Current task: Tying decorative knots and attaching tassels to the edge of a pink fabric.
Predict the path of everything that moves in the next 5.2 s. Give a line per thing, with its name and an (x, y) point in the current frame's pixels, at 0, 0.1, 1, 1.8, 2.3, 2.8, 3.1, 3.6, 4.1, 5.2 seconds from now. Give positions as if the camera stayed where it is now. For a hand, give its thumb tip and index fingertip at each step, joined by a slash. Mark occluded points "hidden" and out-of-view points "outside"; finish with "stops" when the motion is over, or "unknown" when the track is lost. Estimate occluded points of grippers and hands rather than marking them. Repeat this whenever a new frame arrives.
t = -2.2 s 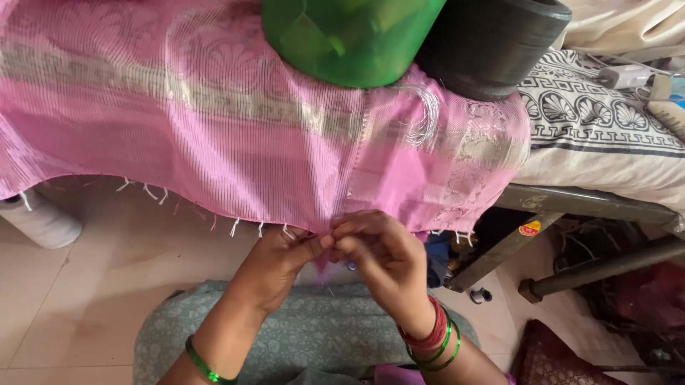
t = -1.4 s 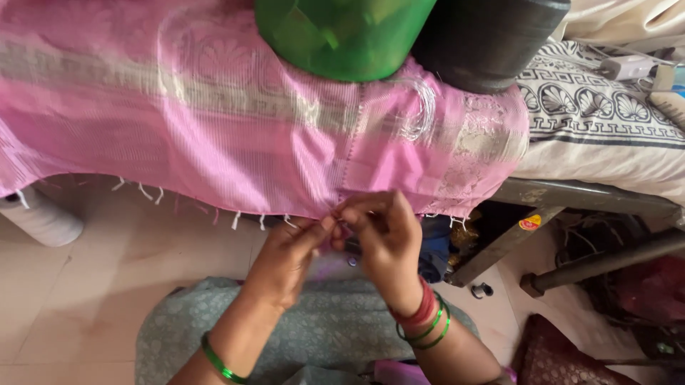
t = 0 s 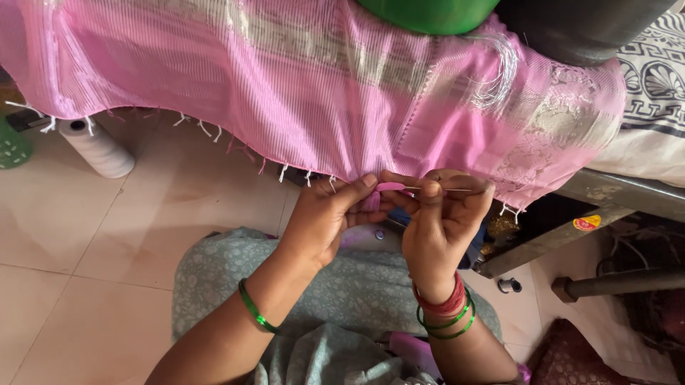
pink fabric with silver border: (321, 91) (320, 92) (326, 94) (335, 93) (330, 95) (335, 93) (323, 87) (325, 82) (340, 91) (330, 92)
pink thread tuft: (377, 197) (377, 198) (358, 202) (370, 207) (365, 206) (359, 200) (357, 202) (354, 206) hidden hidden
needle with thin thread: (441, 189) (443, 192) hidden hidden (373, 224) (349, 222) hidden hidden hidden hidden
left hand: (366, 177)/(379, 186) (366, 181)/(377, 188) (356, 201)/(370, 201) (371, 194)/(377, 197) (363, 188)/(372, 189) (355, 196)/(368, 198) (348, 204)/(358, 204) (350, 196)/(359, 197) (353, 196)/(356, 195) (358, 195)/(369, 197)
right hand: (434, 185)/(449, 179) (426, 186)/(438, 184) (343, 309)/(359, 254) (383, 217)/(367, 220) (381, 233)/(373, 237) (348, 232)/(352, 232) (359, 201)/(355, 195) (355, 213)/(354, 197) (367, 205)/(357, 195) (365, 204)/(352, 208)

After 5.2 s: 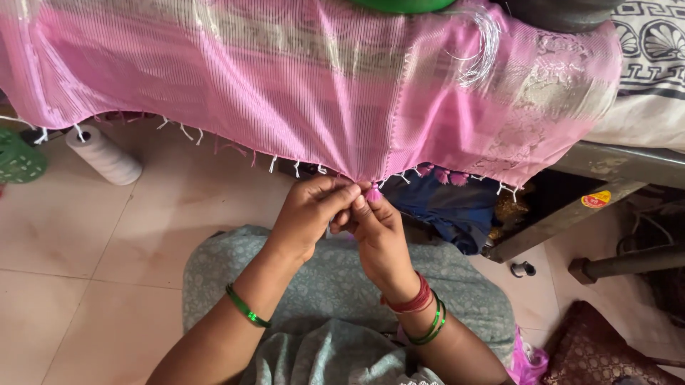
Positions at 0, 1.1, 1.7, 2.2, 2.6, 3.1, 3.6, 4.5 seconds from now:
pink fabric with silver border: (316, 86) (304, 81) (292, 78) (300, 78) (303, 84) (305, 82) (315, 82) (311, 89)
needle with thin thread: hidden hidden hidden (335, 220) (468, 241) hidden hidden (344, 223)
left hand: (352, 189)/(364, 190) (349, 195)/(349, 191) (348, 197)/(354, 196) (329, 179)/(339, 178) (328, 177)/(339, 175) (340, 180)/(352, 180) (347, 184)/(358, 187) (347, 180)/(354, 180)
right hand: (361, 198)/(348, 203) (584, 78)/(583, 73) (516, 120)/(497, 130) (437, 258)/(432, 256) (562, 232)/(555, 246) (431, 206)/(427, 197) (346, 246)/(325, 196) (356, 235)/(360, 209)

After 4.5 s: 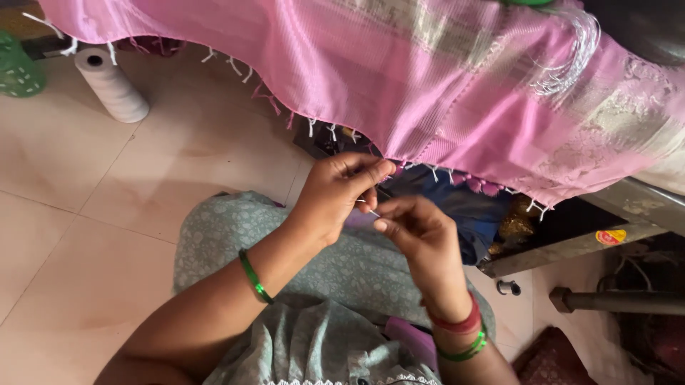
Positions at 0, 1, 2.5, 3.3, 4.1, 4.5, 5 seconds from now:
pink fabric with silver border: (369, 70) (347, 37) (369, 51) (373, 61) (365, 60) (372, 62) (363, 72)
needle with thin thread: (371, 211) (355, 152) hidden hidden hidden (389, 168) (370, 345)
left hand: (385, 168)/(389, 170) (359, 171)/(370, 160) (361, 173)/(358, 166) (362, 175)/(365, 168) (360, 176)/(353, 173) (363, 162)/(373, 162) (370, 159)/(376, 162)
right hand: (382, 224)/(391, 200) (357, 139)/(350, 132) (363, 152)/(352, 145) (389, 176)/(390, 166) (372, 157)/(361, 141) (409, 185)/(401, 180) (427, 285)/(423, 272)

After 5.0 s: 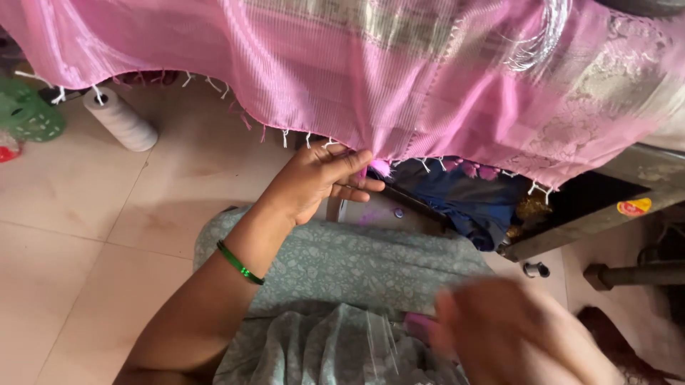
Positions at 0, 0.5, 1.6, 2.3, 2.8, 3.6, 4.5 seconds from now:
pink fabric with silver border: (342, 70) (339, 62) (346, 71) (348, 70) (342, 69) (348, 66) (354, 45)
pink thread tuft: (362, 171) hidden (370, 180) (370, 180) (371, 180) (372, 181) (317, 220)
left hand: (362, 154)/(370, 156) (356, 162)/(359, 163) (368, 171)/(372, 171) (364, 172)/(368, 174) (374, 169)/(383, 169) (364, 179)/(376, 186) (306, 237)/(316, 234)
right hand: (427, 272)/(421, 260) (450, 213)/(451, 197) (386, 177)/(391, 172) (409, 179)/(417, 157) (387, 188)/(391, 177) (390, 161)/(375, 176) (319, 252)/(316, 259)

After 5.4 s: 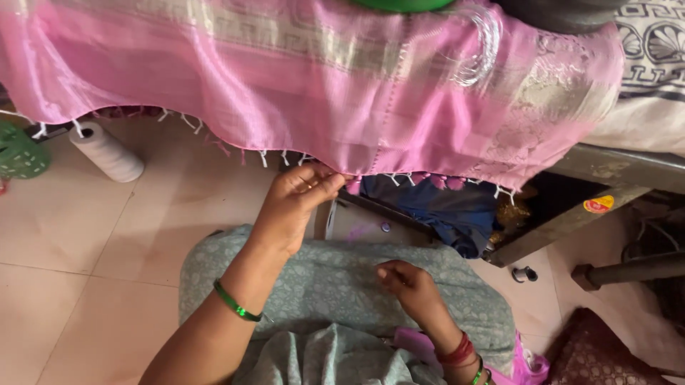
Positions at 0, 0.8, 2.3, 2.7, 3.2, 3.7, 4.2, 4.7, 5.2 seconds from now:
pink fabric with silver border: (316, 86) (296, 74) (314, 70) stops
cream thread bundle: hidden hidden outside outside (546, 358) (650, 356) (479, 268) (524, 218) (574, 197)
left hand: (336, 181)/(340, 176) (311, 183)/(307, 162) (343, 246)/(353, 248) (345, 247)/(355, 248) (327, 246)/(336, 244) (374, 241)/(382, 245) (539, 239)/(538, 220) (500, 221)/(497, 238) (431, 263)/(424, 275)
right hand: (381, 274)/(379, 272) (467, 223)/(468, 201) (474, 363)/(493, 347) (483, 334)/(482, 329) (580, 346)/(575, 340) outside (569, 229)/(578, 221) (638, 127)/(619, 113) outside

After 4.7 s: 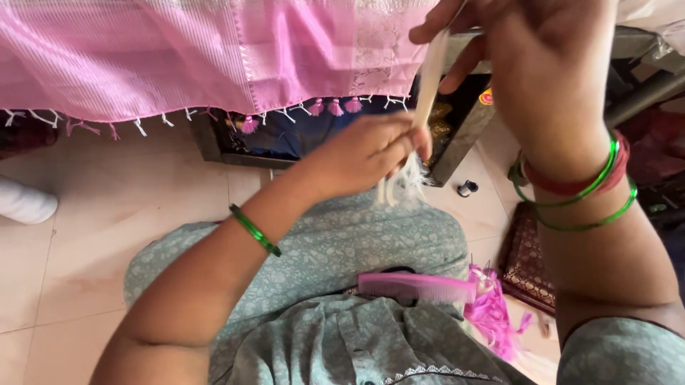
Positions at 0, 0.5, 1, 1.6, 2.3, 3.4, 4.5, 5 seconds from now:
cream thread bundle: (420, 118) (479, 104) (482, 121) (464, 161) (470, 155) (429, 213) (390, 213) (395, 224)
pink comb: (417, 288) (417, 288) (417, 288) (417, 288) (417, 288) (417, 288) (392, 277) (438, 211)
left hand: (417, 140)/(421, 156) (382, 206)/(380, 219) (409, 184)/(410, 162) (485, 123)/(484, 114) (476, 168)/(469, 168) (424, 208)/(428, 195) (314, 211)/(316, 207) (330, 230)/(334, 234)
right hand: (477, 2)/outside (669, 10)/(659, 8) (565, 34)/(565, 33) (518, 77)/(535, 73) (497, 95)/(499, 89) (424, 199)/(423, 188) (422, 293)/(415, 265) (460, 238)/(461, 231)

